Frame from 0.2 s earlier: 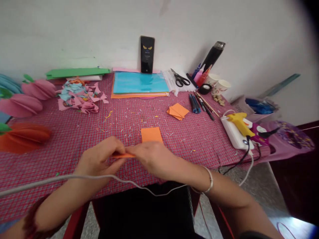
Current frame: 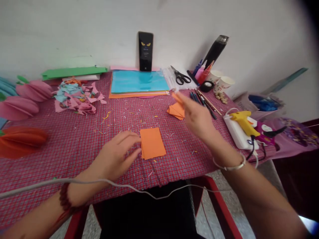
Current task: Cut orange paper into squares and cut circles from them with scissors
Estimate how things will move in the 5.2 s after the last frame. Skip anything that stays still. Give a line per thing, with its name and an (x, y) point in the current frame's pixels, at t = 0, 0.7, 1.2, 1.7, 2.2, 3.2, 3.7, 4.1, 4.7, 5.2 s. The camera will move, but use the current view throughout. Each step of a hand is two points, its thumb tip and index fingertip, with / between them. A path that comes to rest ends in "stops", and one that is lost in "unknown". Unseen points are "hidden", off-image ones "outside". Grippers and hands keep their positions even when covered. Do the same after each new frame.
orange paper sheet: (178, 99) (182, 105) (182, 105) (182, 105) (182, 105) (182, 105) (182, 105) (182, 105) hidden hidden
orange paper sheet: (153, 143) (153, 143) (152, 142) (115, 182) (105, 180) (110, 165) (113, 159) (125, 168) (182, 106) (182, 107)
left hand: (140, 148)/(142, 141) (149, 156)/(153, 141) (152, 161)/(154, 139) (97, 209)/(114, 202) (90, 202)/(98, 208) (105, 170)/(113, 179) (107, 166)/(111, 178) (124, 172)/(126, 171) (139, 142)/(134, 149) (146, 163)/(153, 137)
right hand: (182, 109)/(172, 95) (168, 156)/(157, 143) (163, 144)/(159, 145) (141, 180)/(134, 181) (132, 174)/(122, 175) (112, 173)/(109, 172) (99, 180)/(102, 175) (119, 183)/(126, 180) (187, 109)/(192, 117) (159, 161)/(152, 142)

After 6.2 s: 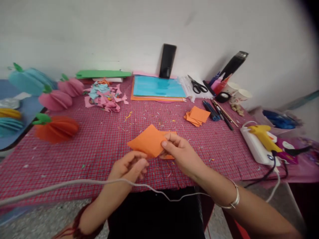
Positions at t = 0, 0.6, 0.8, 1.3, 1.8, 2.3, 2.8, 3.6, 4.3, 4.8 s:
orange paper sheet: (149, 141) (142, 146) (155, 147) (169, 151) (196, 116) (200, 115) stops
orange paper sheet: (168, 145) (168, 145) (168, 145) (168, 145) (168, 145) (168, 145) (168, 145) (176, 139) (175, 153) (174, 162)
left hand: (147, 158)/(146, 162) (143, 148)/(145, 147) (150, 152)/(152, 154) (164, 158)/(165, 160) (167, 151)/(167, 148) (164, 168)/(170, 141) (165, 167)/(169, 138) (164, 147)/(173, 146) (155, 156)/(156, 151) (163, 161)/(167, 151)
right hand: (161, 142)/(163, 146) (150, 156)/(152, 149) (155, 160)/(156, 154) (178, 157)/(179, 165) (201, 115)/(202, 118) (180, 157)/(176, 138) (180, 161)/(173, 146) (187, 143)/(184, 139) (181, 148)/(177, 148) (176, 154)/(175, 149)

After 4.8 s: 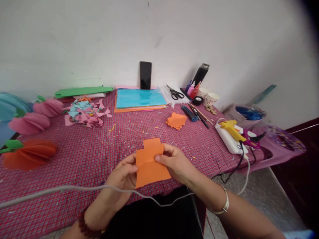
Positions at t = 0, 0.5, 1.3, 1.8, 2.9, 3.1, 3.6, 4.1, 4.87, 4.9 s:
orange paper sheet: (152, 166) (155, 169) (150, 153) (155, 163) (170, 120) (170, 121) (176, 117) stops
orange paper sheet: (152, 143) (152, 143) (152, 143) (152, 143) (152, 143) (152, 143) (158, 144) (151, 158) (173, 146) (174, 145)
left hand: (143, 167)/(147, 158) (151, 175)/(151, 156) (144, 160)/(148, 161) (154, 171)/(157, 167) (150, 167)/(152, 156) (152, 164)/(154, 158) (145, 139)/(143, 144) (139, 153)/(141, 149) (168, 147)/(159, 155) (169, 146)/(160, 155)
right hand: (154, 159)/(154, 154) (155, 161)/(151, 154) (153, 162)/(150, 162) (157, 171)/(154, 169) (167, 124)/(167, 116) (166, 125)/(168, 116) (168, 129)/(159, 131) (157, 148)/(155, 148) (172, 132)/(173, 137) (173, 132)/(173, 136)

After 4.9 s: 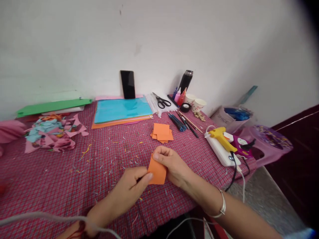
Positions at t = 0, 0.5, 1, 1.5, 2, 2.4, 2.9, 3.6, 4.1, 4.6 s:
orange paper sheet: (158, 169) (164, 128) hidden hidden hidden hidden hidden hidden hidden hidden
pile of folded orange papers: (162, 133) (162, 133) (162, 134) (162, 135) (164, 134) (164, 135) (123, 137) (109, 150) (111, 145) (115, 147)
left hand: (151, 172)/(140, 185) (155, 164)/(153, 171) (155, 126)/(156, 125) (162, 125)/(159, 125) (166, 127)/(162, 125) unknown
right hand: (153, 156)/(156, 159) (164, 125)/(163, 130) (164, 137)/(159, 124) (165, 139)/(159, 123) (164, 139)/(158, 122) (166, 139)/(160, 121) (134, 139)/(136, 117) (108, 145)/(112, 130) (113, 147)/(110, 135) (118, 149)/(110, 138)

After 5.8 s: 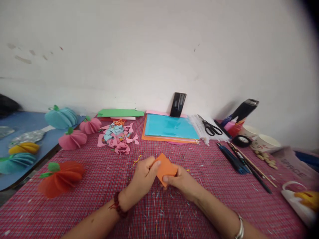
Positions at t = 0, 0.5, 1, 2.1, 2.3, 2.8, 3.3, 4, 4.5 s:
pile of folded orange papers: (165, 170) (161, 175) (142, 130) (156, 124) (155, 125) (159, 129) (161, 126) stops
left hand: (160, 161)/(152, 172) (165, 164)/(172, 169) (149, 123)/(148, 133) (159, 127)/(156, 126) (158, 128)/(155, 127) (161, 134)/(158, 130) (161, 125)/(157, 127) (160, 124)/(157, 125) (158, 125)/(157, 125)
right hand: (162, 179)/(160, 174) (156, 180)/(153, 178) (164, 173)/(160, 179) (168, 149)/(165, 141) (170, 148)/(167, 141) (172, 147)/(169, 146) (171, 147)/(167, 143) stops

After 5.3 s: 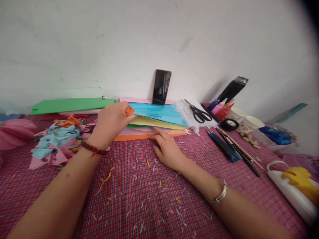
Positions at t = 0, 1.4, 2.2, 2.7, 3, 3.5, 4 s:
pile of folded orange papers: (129, 111) (134, 115) (131, 114) (130, 113) (130, 113) (129, 113) (128, 124)
pink semicircle paper template: hidden hidden hidden (139, 121) (136, 121) (152, 131) (170, 163)
left hand: (134, 114)/(127, 114) (132, 116)/(129, 118) (137, 119)/(129, 118) (131, 113)/(127, 114) (131, 113)/(127, 113) (129, 114)/(127, 114) (134, 131)/(130, 127)
right hand: (156, 146)/(150, 139) (156, 145)/(150, 138) (153, 136)/(144, 129) (151, 135)/(141, 127) (148, 134)/(136, 125) (161, 133)/(157, 129) (168, 154)/(172, 155)

